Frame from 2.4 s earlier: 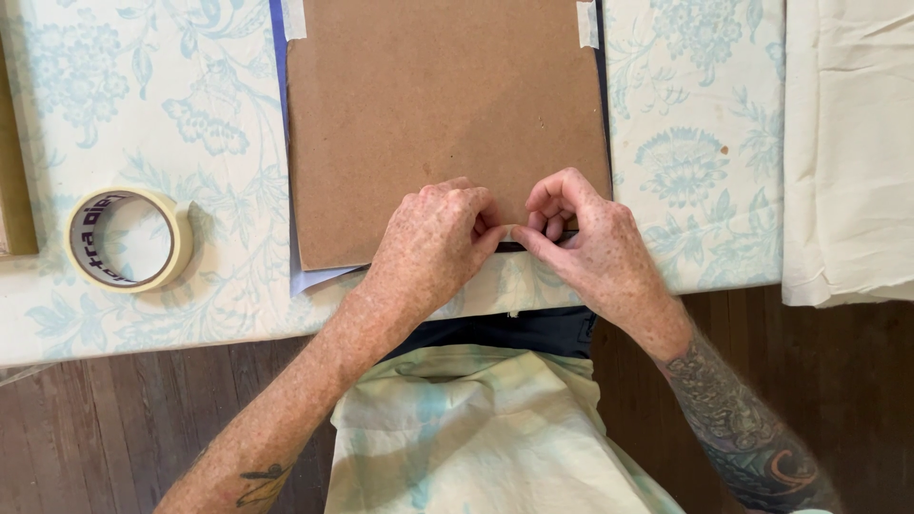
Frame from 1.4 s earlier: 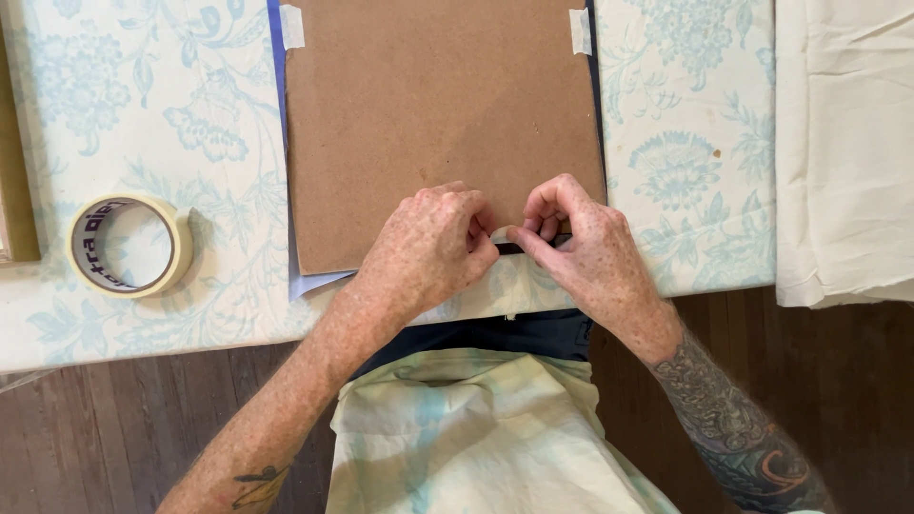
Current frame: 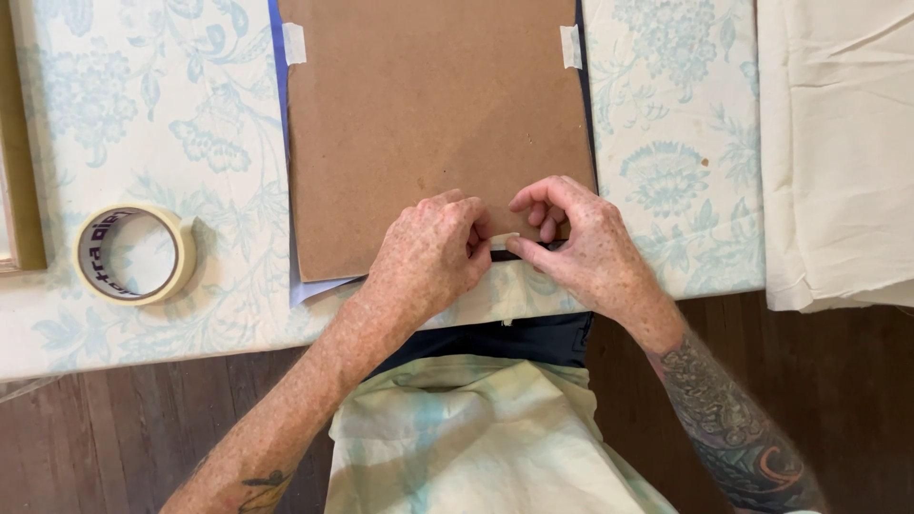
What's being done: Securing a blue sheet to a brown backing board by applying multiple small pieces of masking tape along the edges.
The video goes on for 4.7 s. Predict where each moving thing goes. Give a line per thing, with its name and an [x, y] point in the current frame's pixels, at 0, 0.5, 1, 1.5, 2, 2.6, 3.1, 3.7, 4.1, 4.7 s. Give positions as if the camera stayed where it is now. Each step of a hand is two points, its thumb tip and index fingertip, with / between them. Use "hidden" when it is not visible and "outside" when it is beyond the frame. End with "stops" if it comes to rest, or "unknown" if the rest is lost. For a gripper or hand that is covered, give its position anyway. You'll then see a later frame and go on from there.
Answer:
right hand: [518, 243]/[516, 205] [513, 244]/[508, 214] [515, 248]/[512, 244] [510, 253]/[508, 240] [511, 253]/[511, 240] [509, 249]/[519, 243] [508, 246]/[525, 241] [511, 245]/[532, 245] stops

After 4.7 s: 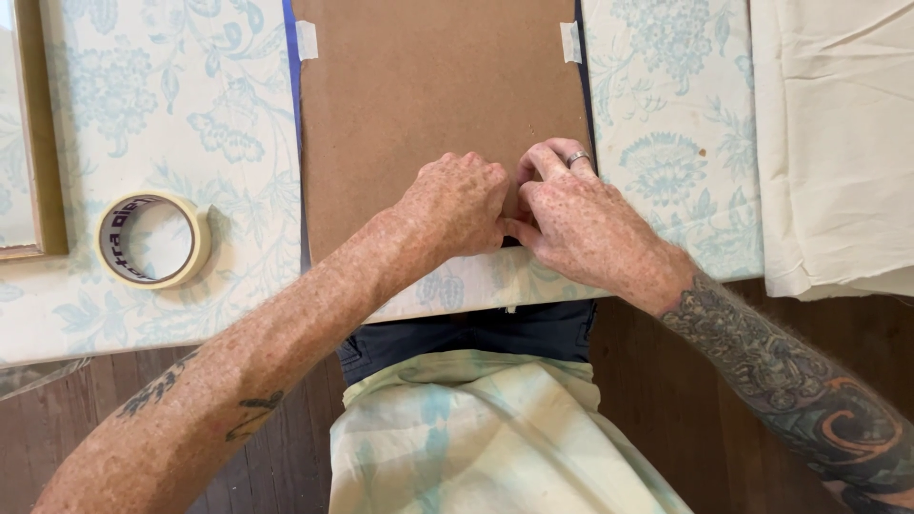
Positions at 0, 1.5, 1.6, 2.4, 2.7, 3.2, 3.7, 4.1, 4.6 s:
left hand: [502, 222]/[491, 218] [484, 213]/[476, 205] [498, 222]/[477, 206] [485, 304]/[482, 237] [510, 301]/[489, 228] [511, 303]/[490, 214] [517, 307]/[484, 223] [529, 308]/[499, 218] [524, 307]/[481, 226]
right hand: [513, 230]/[538, 227] [531, 216]/[538, 204] [527, 215]/[535, 203] [516, 223]/[532, 196] [522, 219]/[538, 196] [521, 207]/[530, 212] [507, 236]/[525, 206] [514, 204]/[519, 205] [511, 220]/[533, 235]

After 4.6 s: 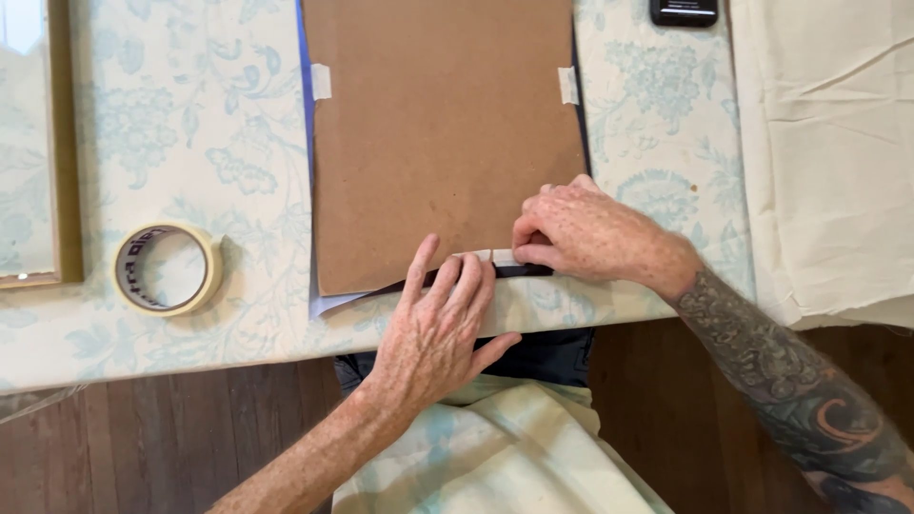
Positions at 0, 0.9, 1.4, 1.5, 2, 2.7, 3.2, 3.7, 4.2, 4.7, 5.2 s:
roll of masking tape: [167, 267] [172, 268] [142, 291] [150, 297] [169, 286] [171, 293] [158, 265] stops
small piece of masking tape: hidden hidden hidden hidden [243, 265] [216, 258] [350, 271] [471, 282] [449, 255] [430, 266] [428, 269]
left hand: [522, 337]/[481, 259] [225, 310]/[209, 271] [188, 319]/[182, 272] [201, 318]/[188, 258] [233, 285]/[242, 256] [208, 263]/[220, 255] [220, 251]/[216, 239] [321, 289]/[298, 245] [404, 279]/[410, 271] [402, 278]/[405, 264] [401, 278]/[404, 262]
right hand: [510, 253]/[531, 267] [292, 265]/[269, 216] [199, 267]/[186, 239] [217, 263]/[203, 237] [245, 277]/[227, 240] [206, 264]/[196, 258] [229, 405]/[214, 385] [481, 293]/[479, 279] [452, 256]/[445, 246] [433, 265]/[433, 258] [428, 270]/[437, 248]

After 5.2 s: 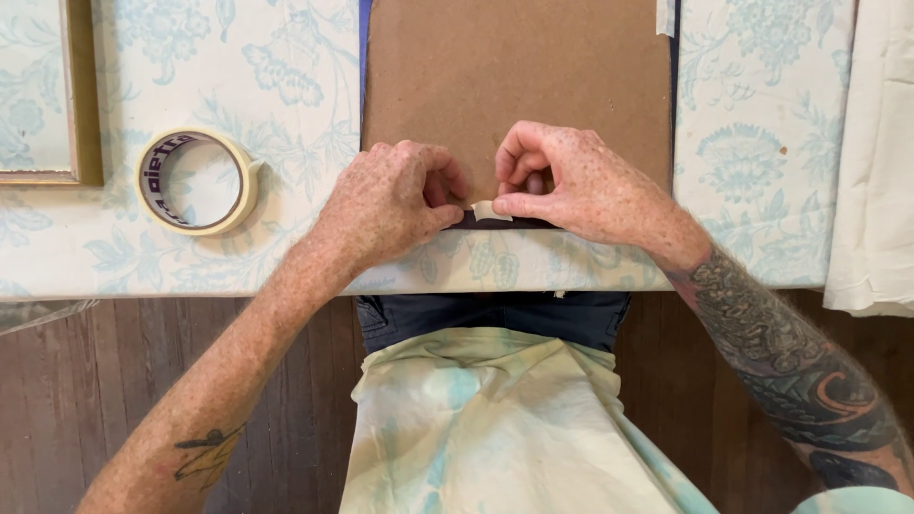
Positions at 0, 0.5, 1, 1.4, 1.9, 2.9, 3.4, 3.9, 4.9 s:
right hand: [492, 210]/[503, 187] [492, 209]/[505, 189] [493, 211]/[502, 190] [495, 214]/[503, 191] [491, 214]/[500, 189] [480, 216]/[493, 184] [525, 192]/[523, 160] [493, 217]/[500, 179] [496, 221]/[500, 212]

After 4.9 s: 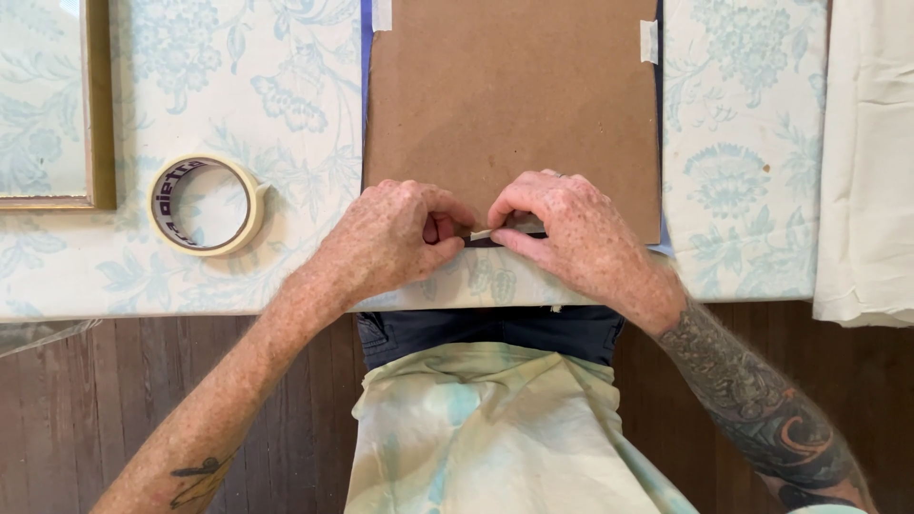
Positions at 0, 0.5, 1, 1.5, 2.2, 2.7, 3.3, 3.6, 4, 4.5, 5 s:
left hand: [458, 248]/[465, 230] [474, 236]/[469, 234] [472, 229]/[471, 233] [476, 229]/[467, 233] [479, 216]/[459, 221] [480, 216]/[450, 224] [474, 222]/[457, 228] [470, 221]/[458, 229] [474, 214]/[453, 225] [476, 223]/[465, 214] [476, 240]/[433, 219]
right hand: [493, 239]/[496, 230] [493, 236]/[496, 230] [491, 235]/[507, 226] [491, 235]/[507, 233] [494, 230]/[510, 226] [494, 229]/[512, 223] [495, 236]/[515, 226] [502, 233]/[521, 225] [501, 231]/[518, 225] [492, 241]/[510, 226] [501, 241]/[514, 215]

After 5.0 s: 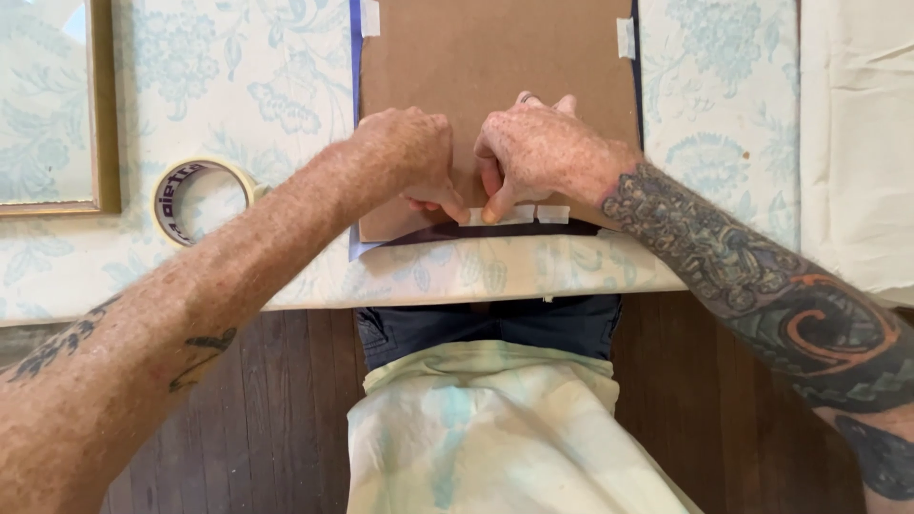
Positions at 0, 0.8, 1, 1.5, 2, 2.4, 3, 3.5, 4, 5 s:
roll of masking tape: [204, 203] [204, 203] [204, 203] [204, 203] [204, 203] [206, 201] [263, 208] [251, 212] [242, 200] [227, 176]
small piece of masking tape: hidden hidden hidden hidden hidden hidden hidden [342, 202] [344, 197] [503, 311]
left hand: [465, 226]/[423, 207] [465, 211]/[437, 190] [468, 215]/[436, 195] [439, 186]/[440, 180] [368, 179]/[379, 155] [257, 237]/[240, 213] [316, 252]/[310, 215] [315, 214]/[327, 187] [330, 210]/[339, 202] [286, 188]/[268, 142]
right hand: [490, 227]/[502, 201] [527, 233]/[501, 222] [530, 228]/[505, 220] [479, 214]/[496, 221] [457, 213]/[486, 220] [478, 176]/[465, 162] [325, 200]/[317, 171] [365, 200]/[356, 172] [337, 209]/[335, 184] [504, 324]/[486, 270]

